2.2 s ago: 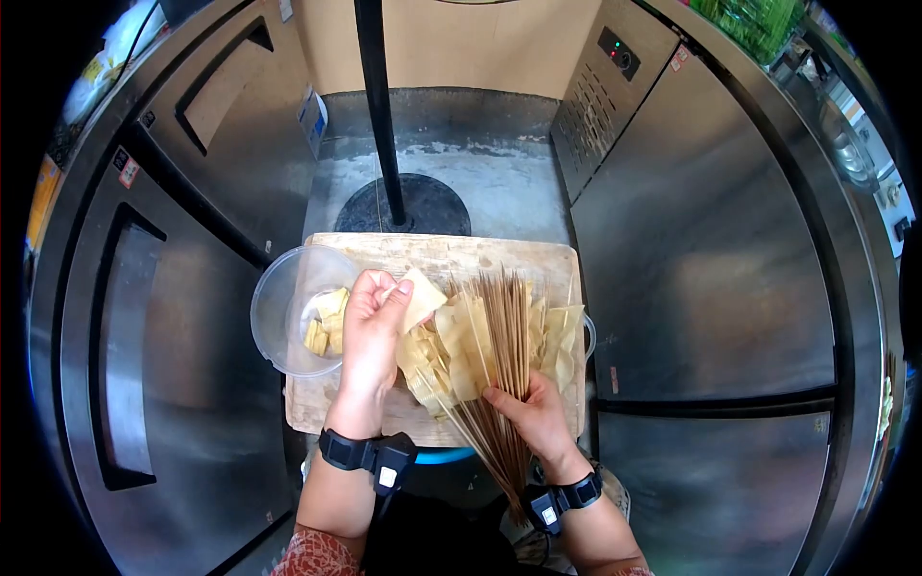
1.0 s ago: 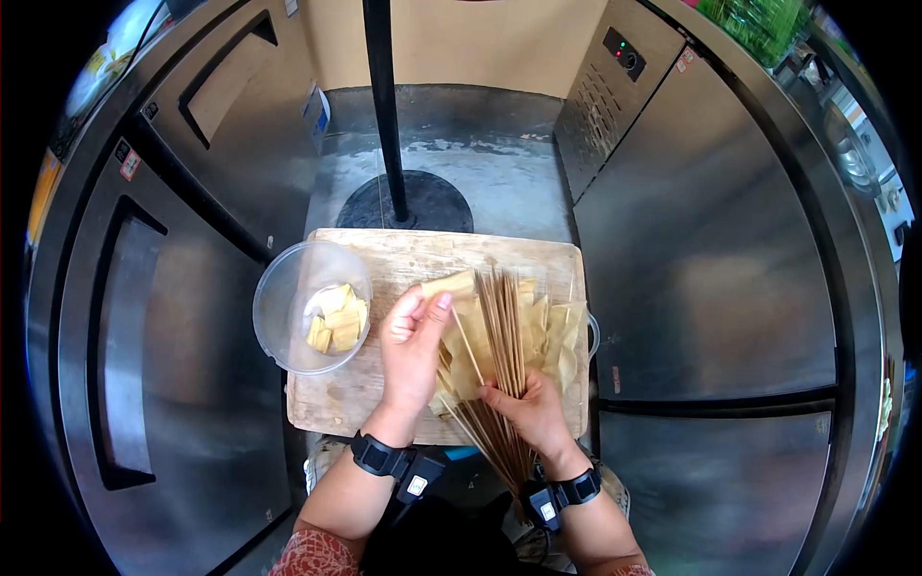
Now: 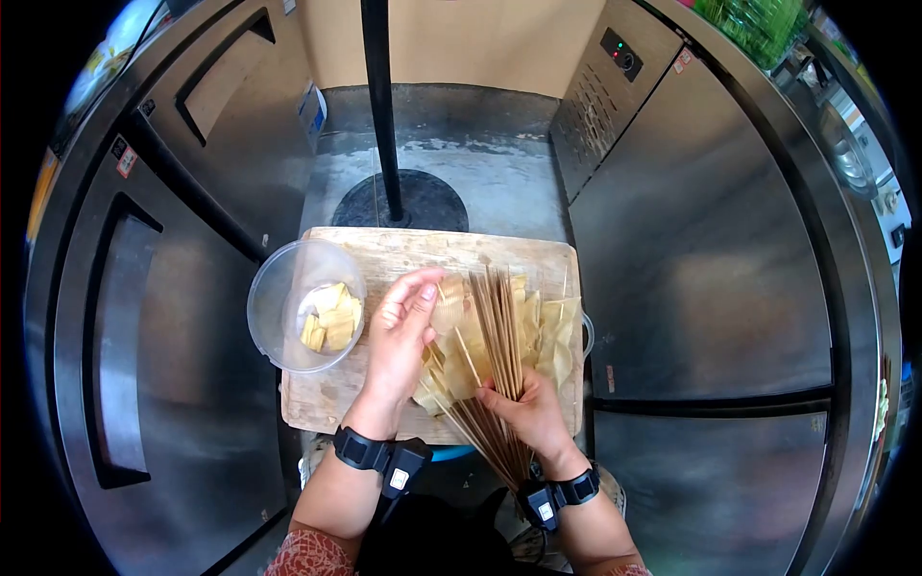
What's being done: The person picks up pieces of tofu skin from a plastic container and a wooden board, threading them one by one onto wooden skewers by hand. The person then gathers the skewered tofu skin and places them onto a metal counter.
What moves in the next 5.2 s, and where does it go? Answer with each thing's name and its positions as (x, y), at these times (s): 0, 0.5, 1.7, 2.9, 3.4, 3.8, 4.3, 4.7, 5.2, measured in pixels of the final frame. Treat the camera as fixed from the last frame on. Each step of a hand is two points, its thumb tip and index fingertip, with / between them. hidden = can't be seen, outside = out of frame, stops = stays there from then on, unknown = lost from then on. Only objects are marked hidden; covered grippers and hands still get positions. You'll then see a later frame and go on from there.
bundle of wooden skewers: (501, 350) (496, 350) (495, 352) (496, 350) (519, 342) (524, 340) (518, 342) stops
yellow tofu skin strip: (448, 305) (426, 274) (447, 318) (446, 319) (476, 311) (479, 310) (478, 323) stops
single wooden skewer: (471, 364) (466, 361) (467, 369) (469, 371) (490, 363) (493, 359) (485, 359) (489, 382) (483, 363)
left hand: (436, 292)/(435, 273) (432, 293)/(400, 242) (439, 302)/(440, 282) (424, 289)/(424, 278) (472, 319)/(455, 284) (474, 327)/(459, 299) (483, 352)/(481, 323) (484, 350)/(487, 329) (494, 375)/(494, 354)
right hand: (480, 391)/(485, 387) (476, 394)/(482, 390) (476, 395)/(481, 389) (478, 394)/(483, 389) (491, 383)/(497, 377) (493, 380)/(502, 378) (489, 381)/(497, 377) (491, 401)/(497, 372) (490, 394)/(502, 356)

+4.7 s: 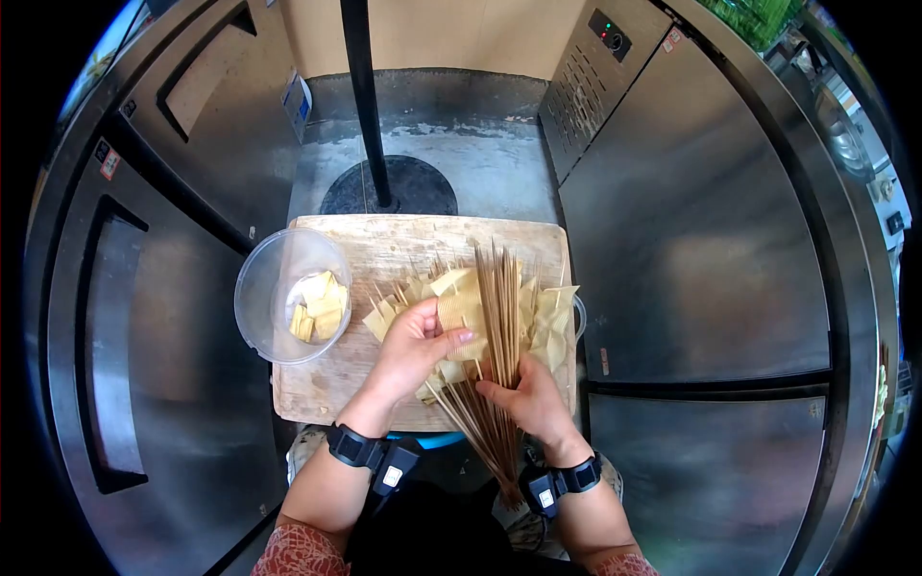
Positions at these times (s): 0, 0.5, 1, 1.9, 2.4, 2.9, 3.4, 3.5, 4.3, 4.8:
bundle of wooden skewers: (503, 328) (503, 322) (505, 330) (482, 334) (482, 333) (481, 332) (491, 331) (491, 332) (482, 332) (473, 333)
yellow tofu skin strip: (461, 310) (462, 314) (461, 314) (427, 340) stops
yellow tofu skin strip: hidden hidden hidden hidden (307, 259) (339, 268) (409, 294) (408, 292) (390, 250) (393, 255)
single wooden skewer: (478, 367) (471, 348) (473, 363) (457, 387) (457, 387) hidden hidden hidden hidden hidden
left hand: (472, 334)/(474, 313) (483, 360)/(483, 338) (480, 357)/(465, 330) (329, 303)/(329, 301) (311, 256)/(301, 249) (324, 255)/(331, 239) (404, 275)/(417, 264) (401, 275)/(416, 264) (395, 257)/(407, 244) (395, 256)/(405, 241)
right hand: (481, 386)/(487, 356) (480, 379)/(492, 340) (489, 386)/(485, 361) (475, 378)/(471, 362) (474, 377)/(469, 360) (472, 377)/(468, 358) (479, 373)/(475, 357) (480, 374)/(475, 358) (465, 378)/(466, 367) (456, 379)/(459, 375)

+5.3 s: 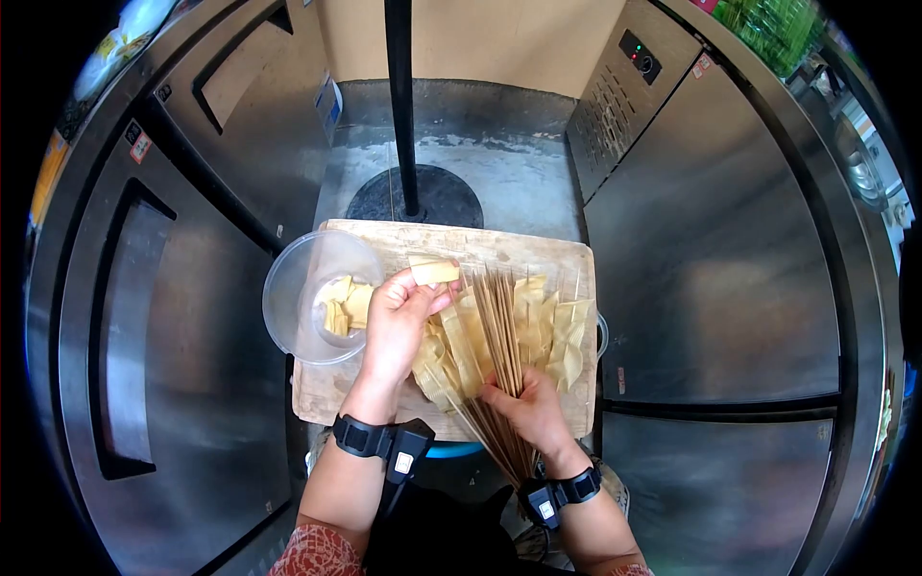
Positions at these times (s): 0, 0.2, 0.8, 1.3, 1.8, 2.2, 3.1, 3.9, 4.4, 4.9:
bundle of wooden skewers: (503, 347) (509, 344) (500, 348) (511, 347) (516, 346) (519, 346) (505, 350) (545, 338) (531, 341) (520, 337)
yellow tofu skin strip: (435, 272) (459, 290) (438, 282) (466, 313) (449, 283) (485, 307) (458, 307) (514, 315) (500, 323) (489, 326)
single wooden skewer: (488, 350) (493, 347) (483, 352) (492, 361) (497, 363) (501, 364) (480, 370) (512, 354) (501, 357) (497, 369)
left hand: (438, 280)/(452, 268) (457, 300)/(471, 290) (430, 271)/(430, 255) (466, 294)/(470, 284) (442, 278)/(435, 243) (477, 307)/(479, 276) (448, 287)/(447, 267) (508, 366)/(503, 334) (510, 363)/(512, 340) (503, 365)/(504, 346)

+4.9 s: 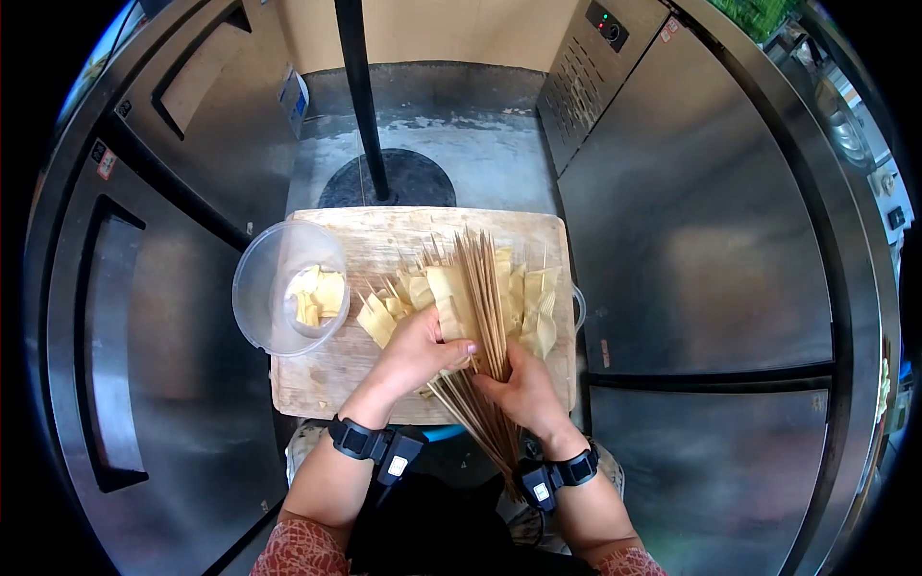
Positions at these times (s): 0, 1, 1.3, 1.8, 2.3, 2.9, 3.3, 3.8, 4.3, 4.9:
bundle of wooden skewers: (488, 314) (464, 324) (467, 320) (478, 321) (501, 316) (492, 322) (484, 323) stops
yellow tofu skin strip: (451, 304) (420, 324) (420, 324) (420, 324) (420, 324) (420, 324) hidden hidden hidden hidden
yellow tofu skin strip: hidden hidden (305, 298) (376, 267) (423, 281) (426, 266) (410, 250) (402, 247) (395, 244) (407, 243)
single wooden skewer: (467, 348) (440, 380) hidden hidden hidden hidden hidden hidden hidden hidden
single wooden skewer: hidden hidden hidden (452, 318) (475, 323) (463, 329) (449, 327) stops
left hand: (472, 343)/(473, 325) (318, 313)/(316, 306) (310, 300)/(306, 295) (365, 256)/(375, 241) (413, 268)/(407, 260) (415, 265)/(404, 254) (401, 251)/(384, 246) (395, 249)/(374, 238) (395, 248)/(386, 244) (404, 256)/(386, 236)
right hand: (479, 375)/(487, 347) (457, 373)/(455, 367) (463, 370)/(461, 358) (463, 363)/(464, 351) (477, 360)/(480, 354) (471, 366)/(474, 362) (462, 370)/(465, 365) stops

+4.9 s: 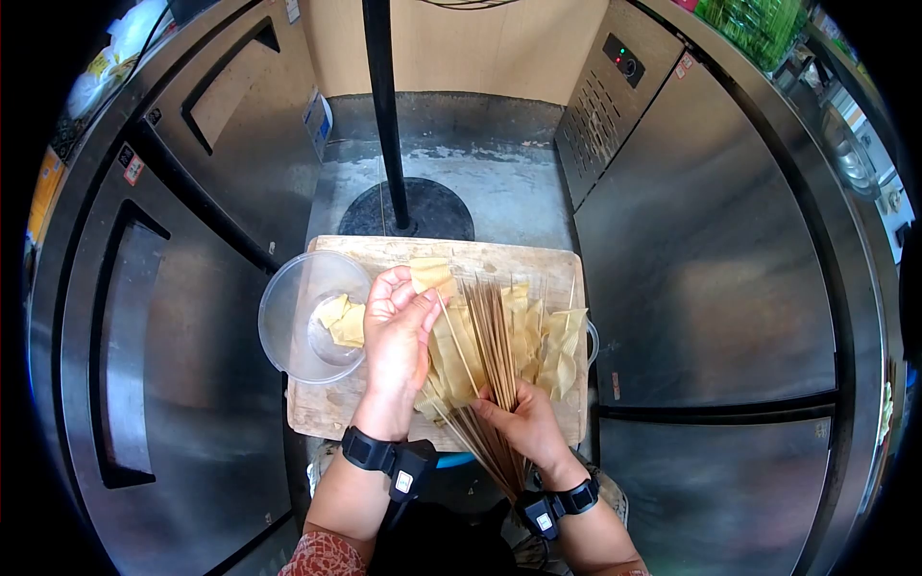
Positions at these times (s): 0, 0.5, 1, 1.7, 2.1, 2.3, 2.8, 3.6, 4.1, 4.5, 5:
bundle of wooden skewers: (496, 360) (497, 359) (491, 359) (498, 362) (494, 359) (500, 356) (505, 361) (492, 361) (493, 362) (506, 355) (519, 344)
yellow tofu skin strip: (432, 278) (435, 285) (440, 305) (442, 306) (450, 307) (459, 312) (458, 322) (442, 318) (447, 327) (465, 332) (481, 322)
single wooden skewer: (462, 357) (465, 362) (461, 365) (469, 372) (468, 375) (473, 374) (474, 376) (465, 379) (468, 379) (479, 370) (493, 362)
left hand: (430, 290)/(412, 270) (437, 296)/(425, 281) (438, 291)/(436, 272) (437, 292)/(443, 272) (442, 303)/(450, 269) (451, 311)/(459, 274) (442, 304)/(443, 280) (431, 296)/(434, 274) (450, 313)/(446, 287) (473, 332)/(467, 304) (481, 343)/(466, 314)
right hand: (477, 402)/(481, 399) (481, 405)/(485, 400) (475, 408)/(478, 401) (479, 407)/(484, 401) (475, 405)/(481, 401) (479, 403)/(486, 400) (483, 406)/(488, 400) (478, 410)/(480, 403) (476, 408)/(480, 402) (482, 397)/(487, 393) (492, 385)/(499, 382)

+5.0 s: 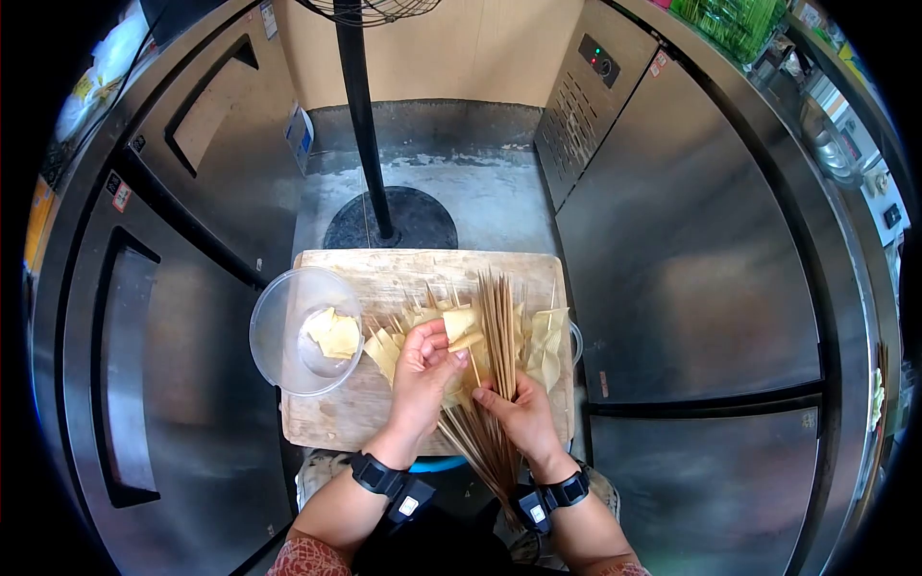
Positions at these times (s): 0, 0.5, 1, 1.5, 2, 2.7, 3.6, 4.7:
bundle of wooden skewers: (500, 350) (495, 355) (485, 359) (482, 356) (472, 357) (463, 360) (446, 363) (460, 360)
yellow tofu skin strip: (462, 330) (461, 347) (450, 340) (447, 346) (440, 335) (426, 359) hidden hidden
yellow tofu skin strip: hidden hidden hidden hidden hidden (329, 326) hidden (366, 253)
single wooden skewer: (475, 369) (471, 378) (468, 384) (466, 388) hidden hidden hidden hidden
left hand: (463, 351)/(447, 323) (474, 388)/(469, 371) (470, 368)/(449, 371) (463, 357)/(459, 334) (453, 351)/(438, 309) (344, 356)/(347, 345) (379, 324)/(378, 304) (373, 299)/(371, 278)
right hand: (476, 390)/(483, 387) (473, 396)/(479, 391) (479, 415)/(479, 396) (475, 414)/(477, 399) (467, 410)/(464, 404) (457, 409)/(454, 402) (447, 401)/(445, 384) (462, 404)/(463, 382)

